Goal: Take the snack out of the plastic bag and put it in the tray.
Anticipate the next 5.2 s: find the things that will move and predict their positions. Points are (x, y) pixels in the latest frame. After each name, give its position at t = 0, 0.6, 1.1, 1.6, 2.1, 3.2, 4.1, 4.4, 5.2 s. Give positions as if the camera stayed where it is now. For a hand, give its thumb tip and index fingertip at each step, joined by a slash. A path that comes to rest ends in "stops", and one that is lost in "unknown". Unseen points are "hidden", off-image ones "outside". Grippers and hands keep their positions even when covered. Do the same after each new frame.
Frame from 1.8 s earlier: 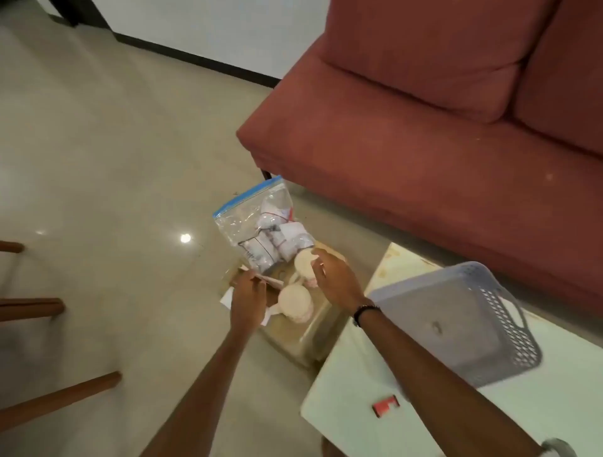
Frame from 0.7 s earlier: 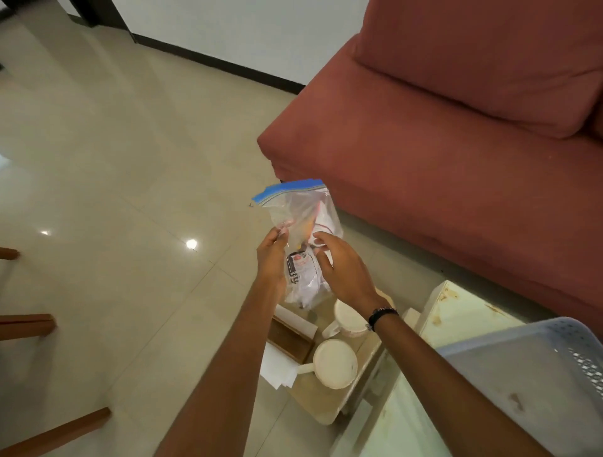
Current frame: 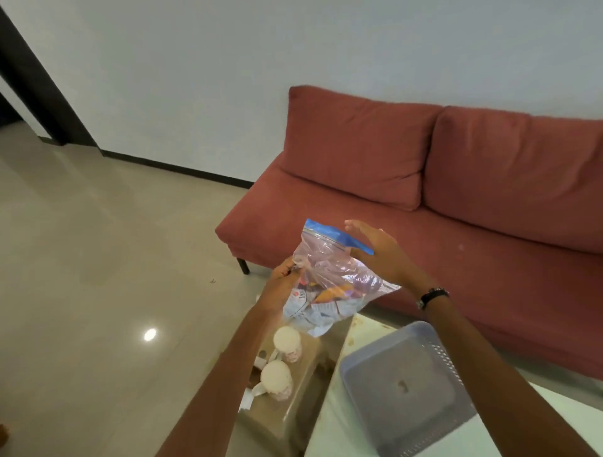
clear zip bag with blue seal: (332, 278) outside outside outside outside outside outside outside outside
red and yellow snack packet: (334, 290) outside outside outside outside hidden hidden outside outside
left hand: (305, 270)/(314, 262) (519, 344)/(523, 333) outside outside outside outside outside outside outside
right hand: (347, 249)/(346, 224) (600, 387)/(591, 377) outside outside outside outside outside outside outside

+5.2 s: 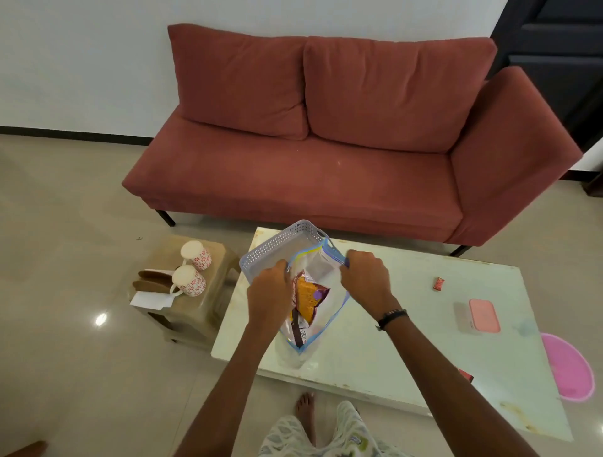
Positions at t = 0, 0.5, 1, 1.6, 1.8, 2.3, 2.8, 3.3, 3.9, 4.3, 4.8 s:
clear zip bag with blue seal: (313, 300) (326, 311) (332, 318) (314, 308) (311, 292) (279, 241) (281, 249) (283, 250) (277, 244) stops
red and yellow snack packet: (309, 297) (314, 311) (311, 306) (311, 289) (314, 266) (308, 188) (274, 212) (273, 219) (310, 229) (306, 231) (306, 232)
salted peanuts packet: hidden hidden hidden hidden hidden (280, 256) (281, 243) (277, 249) (276, 256) stops
left hand: (287, 261)/(284, 266) (294, 271)/(292, 274) (296, 276)/(294, 275) (276, 271)/(275, 277) (272, 257)/(275, 264) (244, 228)/(250, 239) (258, 222)/(264, 224) (261, 222)/(264, 226) (251, 230)/(257, 236) stops
right hand: (348, 263)/(351, 263) (335, 309)/(334, 300) (304, 315)/(312, 305) (323, 269)/(323, 266) (328, 238)/(329, 238) (332, 172)/(332, 175) (290, 218)/(295, 208) (272, 222)/(274, 210) (306, 232)/(317, 231) (303, 235)/(314, 235) (310, 225)/(313, 225)

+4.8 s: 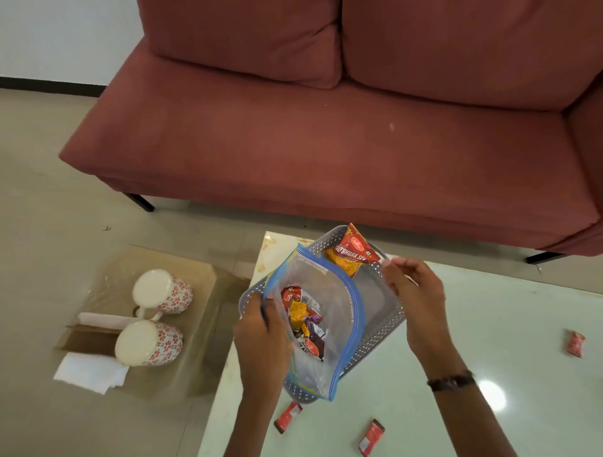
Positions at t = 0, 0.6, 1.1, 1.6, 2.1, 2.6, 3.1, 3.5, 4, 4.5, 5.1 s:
clear zip bag with blue seal: (313, 320) (332, 347) (325, 358) (317, 327) (315, 324) (312, 330) (327, 354) (332, 379) (339, 397) (345, 400) (341, 360)
salted peanuts packet: (312, 341) (313, 330) (315, 322) (394, 253) (376, 287) (387, 282) stops
red and yellow snack packet: (299, 309) (296, 326) (301, 329) (305, 332) (307, 327) (305, 327) (312, 348) (316, 361) (318, 370) (312, 358) (321, 307)
left hand: (265, 294)/(274, 298) (274, 327)/(276, 316) (258, 325)/(262, 318) (258, 314)/(263, 317) (272, 306)/(272, 315) (277, 310)/(267, 309) (274, 335)/(269, 320) (263, 334)/(266, 332) (279, 340)/(277, 336) (279, 342)/(279, 338) (274, 333)/(265, 298)
right hand: (383, 264)/(386, 264) (304, 344)/(307, 330) (311, 334)/(320, 323) (410, 258)/(413, 246) (376, 284)/(384, 276) (389, 262)/(398, 252) (282, 310)/(283, 320) (309, 324)/(309, 318) (307, 351)/(315, 338) (305, 352)/(315, 341) (343, 280)/(327, 265)

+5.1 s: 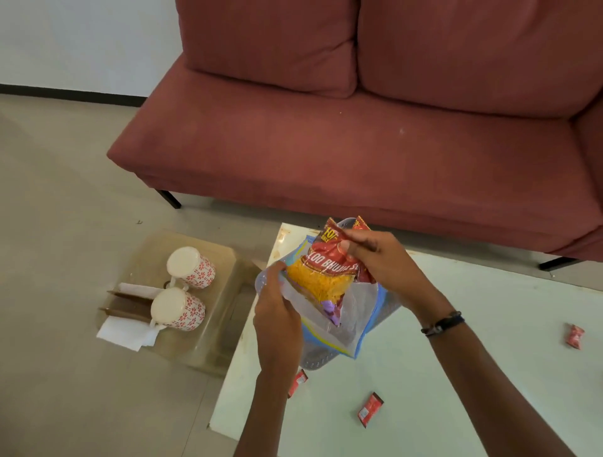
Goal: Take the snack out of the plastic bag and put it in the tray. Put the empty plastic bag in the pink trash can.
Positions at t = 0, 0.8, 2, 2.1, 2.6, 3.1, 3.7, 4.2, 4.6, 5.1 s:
clear zip bag with blue seal: (339, 311) (346, 322) (305, 288) (306, 290) (319, 292) (445, 299) outside outside outside outside
red and yellow snack packet: (325, 270) (313, 253) (354, 266) stops
left hand: (285, 286)/(278, 258) (311, 280)/(313, 267) (255, 283)/(257, 270) (260, 282)/(262, 270) (269, 285)/(271, 272) (377, 270)/(374, 269) outside outside outside outside
right hand: (343, 245)/(331, 234) (339, 215)/(331, 211) (365, 247)/(361, 244) (363, 248)/(359, 244) (386, 273)/(383, 255) (438, 320)/(432, 311) outside outside outside outside

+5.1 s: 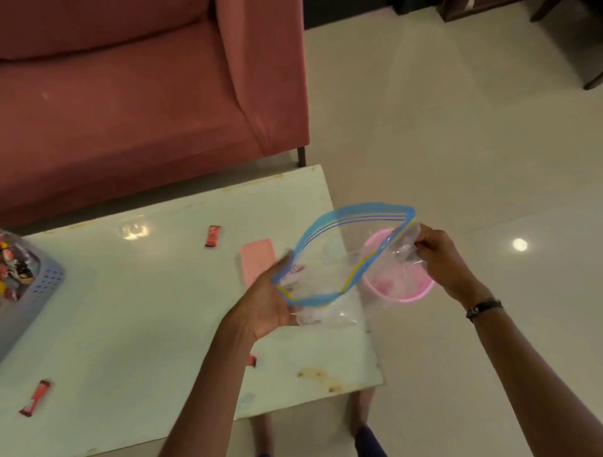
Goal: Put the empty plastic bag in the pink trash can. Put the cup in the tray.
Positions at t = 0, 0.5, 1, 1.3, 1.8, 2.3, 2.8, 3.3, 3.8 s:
clear zip bag with blue seal: (347, 264) (423, 276) (396, 258) (391, 259) (399, 264) (399, 264) hidden hidden hidden
left hand: (296, 258)/(313, 268) (379, 280)/(376, 247) (391, 282)/(394, 269) (390, 275)/(389, 266) (385, 264)/(388, 255) (264, 267)/(266, 251) outside outside outside
right hand: (415, 256)/(395, 252) (443, 283)/(440, 265) (402, 284)/(397, 260) (380, 289)/(377, 274) (396, 262)/(398, 248) (312, 238)/(299, 232) outside outside outside

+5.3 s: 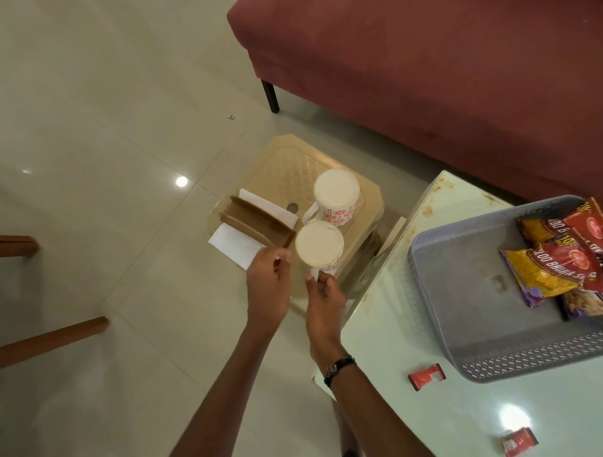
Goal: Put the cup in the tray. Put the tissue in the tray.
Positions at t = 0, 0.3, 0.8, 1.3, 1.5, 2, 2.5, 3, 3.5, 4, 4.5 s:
white mug with red flowers: (319, 248) (332, 246) (380, 249) (533, 280) (555, 311) (529, 318) (527, 313) (528, 299) stops
white mug with red flowers: (335, 195) (335, 193) (347, 195) (474, 232) (505, 250) (507, 255) stops
left hand: (285, 255)/(291, 251) (320, 205)/(318, 195) (342, 215)/(339, 224) (463, 252)/(464, 261) (492, 265)/(494, 273) (488, 269)/(486, 277) (476, 264)/(478, 270) (478, 265)/(476, 264) (355, 248)/(363, 235) (262, 228)/(242, 223) (267, 224)/(247, 214)
right hand: (308, 274)/(309, 270) (330, 276)/(329, 268) (379, 277)/(368, 278) (514, 310)/(506, 301) (529, 328)/(523, 321) (501, 327)/(497, 322) (492, 317)/(495, 308) (491, 305)/(492, 298) (442, 264)/(439, 247) (274, 220)/(271, 211) (281, 217)/(273, 211)

